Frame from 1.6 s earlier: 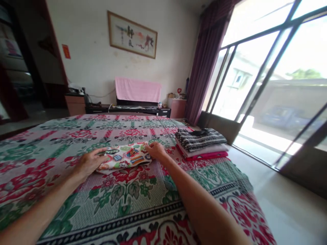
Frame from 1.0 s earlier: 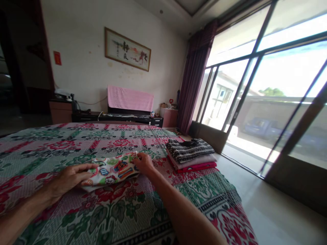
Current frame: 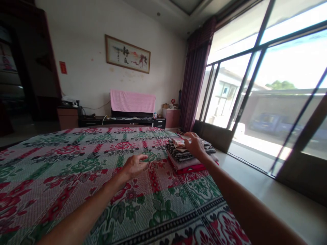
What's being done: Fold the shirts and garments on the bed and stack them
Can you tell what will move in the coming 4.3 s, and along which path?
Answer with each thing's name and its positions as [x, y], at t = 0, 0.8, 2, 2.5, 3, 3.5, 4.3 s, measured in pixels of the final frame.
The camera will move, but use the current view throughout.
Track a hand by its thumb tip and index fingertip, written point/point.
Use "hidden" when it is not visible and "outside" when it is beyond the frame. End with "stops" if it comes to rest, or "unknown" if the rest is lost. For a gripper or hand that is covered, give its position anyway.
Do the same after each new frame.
white garment with colorful cartoon print: [185, 143] [196, 143] [193, 149] [193, 146] stops
left hand: [146, 164]/[149, 158] [106, 178]/[112, 176] stops
right hand: [187, 139]/[185, 135] [184, 143]/[182, 138] [189, 147]/[189, 148] [162, 149]/[157, 147] [137, 177]/[132, 178] [136, 175]/[134, 177] [139, 168]/[136, 171]

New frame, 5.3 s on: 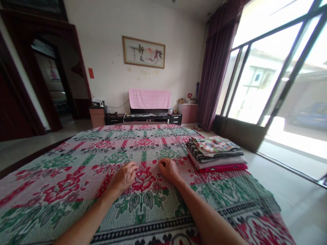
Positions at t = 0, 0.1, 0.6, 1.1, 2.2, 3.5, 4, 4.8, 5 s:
white garment with colorful cartoon print: [215, 144] [215, 144] [215, 144] [215, 144] [219, 145] [154, 149] [149, 150] [148, 145] [142, 147]
black and white striped sweater: [214, 153] [214, 153] [214, 153] [214, 153] [222, 152] [153, 159] [150, 160] [148, 157] [143, 158]
pale pink folded garment: [218, 162] [218, 162] [218, 162] [218, 162] [227, 160] [163, 168] [151, 169] [148, 165] [142, 164]
red folded garment: [221, 168] [221, 168] [221, 168] [221, 168] [230, 167] [165, 174] [152, 176] [147, 169] [142, 168]
left hand: [134, 170]/[140, 169] [134, 170]/[139, 169] [134, 170]/[140, 170] [177, 163]/[179, 162] [200, 157]/[198, 159] [129, 158]/[131, 160] [125, 149]/[131, 156] [130, 152]/[129, 150] [124, 151]/[121, 150]
right hand: [161, 163]/[159, 165] [162, 163]/[159, 165] [165, 160]/[161, 161] [200, 142]/[198, 140] [201, 147]/[202, 142] [129, 175]/[129, 158] [168, 141]/[173, 135] [167, 147]/[168, 145] [163, 151]/[166, 146]

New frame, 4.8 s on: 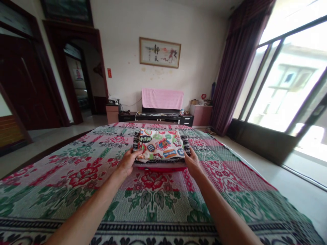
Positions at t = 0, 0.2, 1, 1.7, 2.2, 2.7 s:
white garment with colorful cartoon print: [160, 145] [155, 146] [155, 144] [135, 147] [126, 178] [130, 174]
black and white striped sweater: [160, 157] [155, 157] [155, 148] stops
pale pink folded garment: [160, 165] [155, 163] stops
red folded garment: [160, 169] [155, 167] [152, 169] stops
left hand: [144, 151]/[143, 148] [138, 149]/[134, 147] [137, 145]/[139, 144] [114, 122]/[116, 124] [120, 139]/[120, 136] [131, 199]/[130, 193]
right hand: [181, 149]/[181, 147] [176, 152]/[179, 148] [175, 159]/[172, 150] [174, 159]/[174, 148] [174, 159]/[172, 149] [167, 166]/[160, 155]

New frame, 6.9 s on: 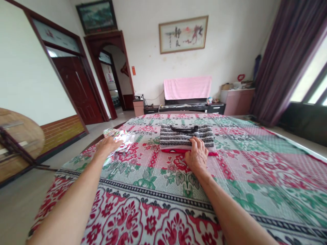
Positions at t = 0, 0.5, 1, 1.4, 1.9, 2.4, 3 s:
white garment with colorful cartoon print: [118, 140] [116, 140] [110, 144] [110, 145] [108, 146] [106, 149] [106, 149]
left hand: [123, 141]/[115, 140] [117, 149]/[116, 143] [121, 148]/[119, 145] [121, 149]/[119, 148] [120, 149]/[119, 147] [128, 146]/[127, 147] [133, 148]/[133, 147]
right hand: [190, 151]/[189, 139] [190, 152]/[189, 139] [190, 152]/[189, 140] [190, 152]/[189, 140] [191, 148]/[190, 139] [202, 140]/[200, 136] [202, 140]/[200, 136]

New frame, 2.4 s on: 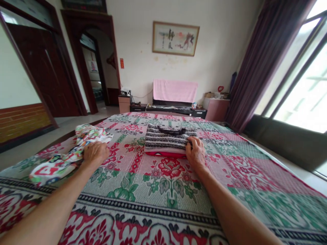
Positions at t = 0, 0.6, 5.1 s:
left hand: [107, 147]/[105, 148] [113, 149]/[113, 148] [146, 141]/[147, 134]
right hand: [189, 143]/[187, 139] [189, 144]/[187, 139] [206, 122]/[205, 119]

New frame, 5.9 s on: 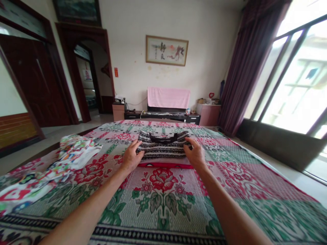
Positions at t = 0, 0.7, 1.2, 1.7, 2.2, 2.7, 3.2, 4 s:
black and white striped sweater: [163, 145] [162, 151] [164, 154] [168, 156] [170, 162] [157, 159] [154, 146] [152, 157]
left hand: [143, 151]/[144, 142] [142, 147]/[143, 139] [140, 142]/[136, 149] [154, 148]/[146, 139] [153, 155]/[154, 140] [138, 140]/[142, 134] [120, 124]/[122, 121] [117, 125]/[117, 117]
right hand: [186, 145]/[185, 139] [184, 149]/[181, 151] [174, 156]/[177, 163] [171, 150]/[170, 157] [165, 159]/[159, 158] [180, 139]/[177, 136] [194, 132]/[190, 128] [177, 158]/[175, 162]

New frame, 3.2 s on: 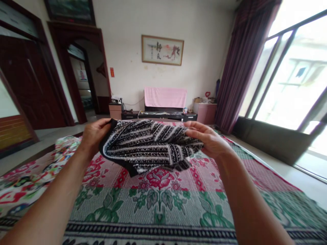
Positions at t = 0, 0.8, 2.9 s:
black and white striped sweater: [149, 145] [148, 156] [121, 191]
left hand: [116, 124]/[117, 121] [113, 125]/[113, 118] [88, 123]/[93, 112]
right hand: [187, 131]/[184, 126] [173, 156]/[171, 160] [171, 156]/[165, 145]

